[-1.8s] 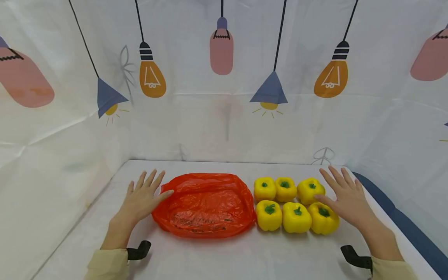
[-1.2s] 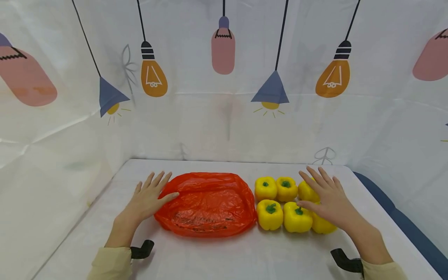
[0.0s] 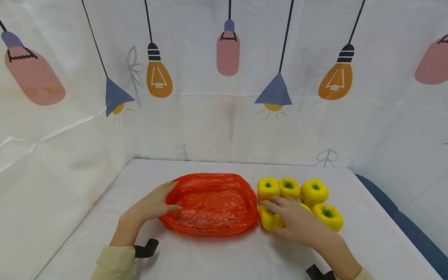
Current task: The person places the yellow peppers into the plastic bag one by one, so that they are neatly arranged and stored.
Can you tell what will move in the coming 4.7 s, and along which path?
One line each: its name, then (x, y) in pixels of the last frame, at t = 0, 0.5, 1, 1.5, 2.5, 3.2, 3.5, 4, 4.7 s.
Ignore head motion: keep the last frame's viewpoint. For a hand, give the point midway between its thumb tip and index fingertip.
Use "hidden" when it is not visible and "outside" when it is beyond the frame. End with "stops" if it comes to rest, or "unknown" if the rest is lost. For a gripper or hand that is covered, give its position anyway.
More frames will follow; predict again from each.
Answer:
yellow bell pepper: (270, 219) (268, 219) (268, 216) (255, 204) (203, 194) stops
right hand: (268, 220) (266, 219) (266, 217) (253, 206) (199, 195) (195, 195) (195, 194) (204, 193) (221, 192)

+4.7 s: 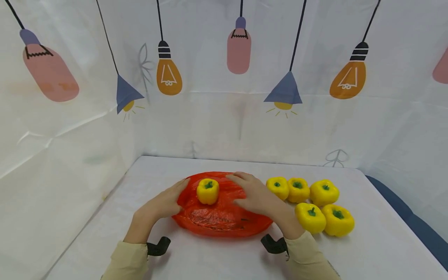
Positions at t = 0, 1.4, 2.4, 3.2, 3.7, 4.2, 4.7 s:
yellow bell pepper: (311, 218) (311, 218) (300, 218) (276, 201) (247, 194) (229, 193) (228, 191)
right hand: (230, 191) (292, 212) (295, 217) (275, 200) (245, 195) (227, 193) (227, 190)

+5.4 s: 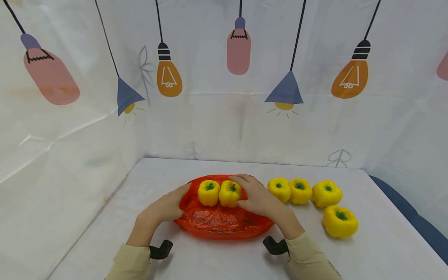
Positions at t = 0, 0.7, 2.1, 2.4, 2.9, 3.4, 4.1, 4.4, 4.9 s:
yellow bell pepper: (340, 222) (340, 222) (338, 225) (337, 227) (326, 221) (305, 211) (265, 196) (254, 194) (251, 198)
right hand: (233, 192) (262, 194) (337, 224) (336, 224) (324, 220) (302, 212) (263, 195) (251, 195) (249, 198)

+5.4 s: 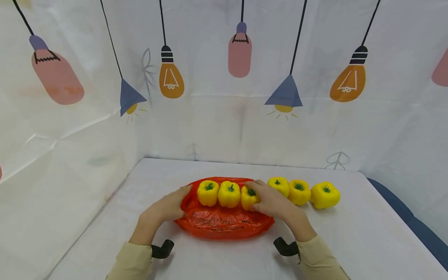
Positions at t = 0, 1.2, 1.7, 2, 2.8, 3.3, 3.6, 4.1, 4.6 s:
yellow bell pepper: (279, 187) (275, 188) (273, 190) (273, 191) (269, 185) (237, 197) (219, 207) (202, 212) (200, 210)
right hand: (249, 197) (275, 187) (274, 189) (274, 192) (268, 186) (234, 198) (215, 209) (198, 216) (197, 214)

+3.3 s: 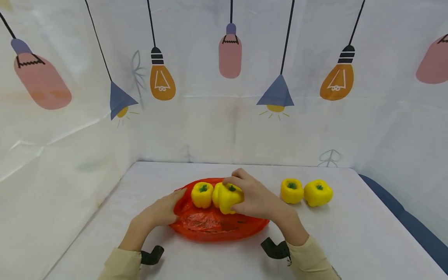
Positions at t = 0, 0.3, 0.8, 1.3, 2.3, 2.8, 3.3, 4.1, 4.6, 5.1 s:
yellow bell pepper: (230, 198) (213, 209) (196, 215) stops
yellow bell pepper: (292, 191) (292, 191) (292, 191) (292, 191) (292, 191) (292, 191) (292, 191) (292, 191) (284, 194) (281, 197)
right hand: (228, 199) (209, 211) (192, 218) (192, 216) (198, 216) (219, 206) (253, 191) (282, 187) (287, 193) (281, 197)

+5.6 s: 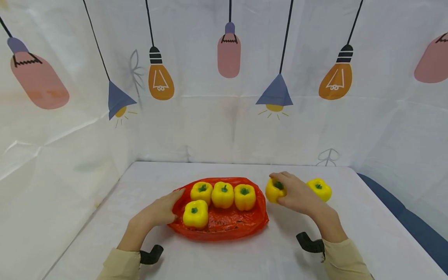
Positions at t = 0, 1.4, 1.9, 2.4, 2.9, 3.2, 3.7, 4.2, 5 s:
yellow bell pepper: (276, 191) (227, 211) (219, 219) (220, 217) stops
right hand: (276, 190) (225, 213) (217, 222) (218, 221) (222, 221) (231, 216) (257, 197) (284, 187) (313, 192)

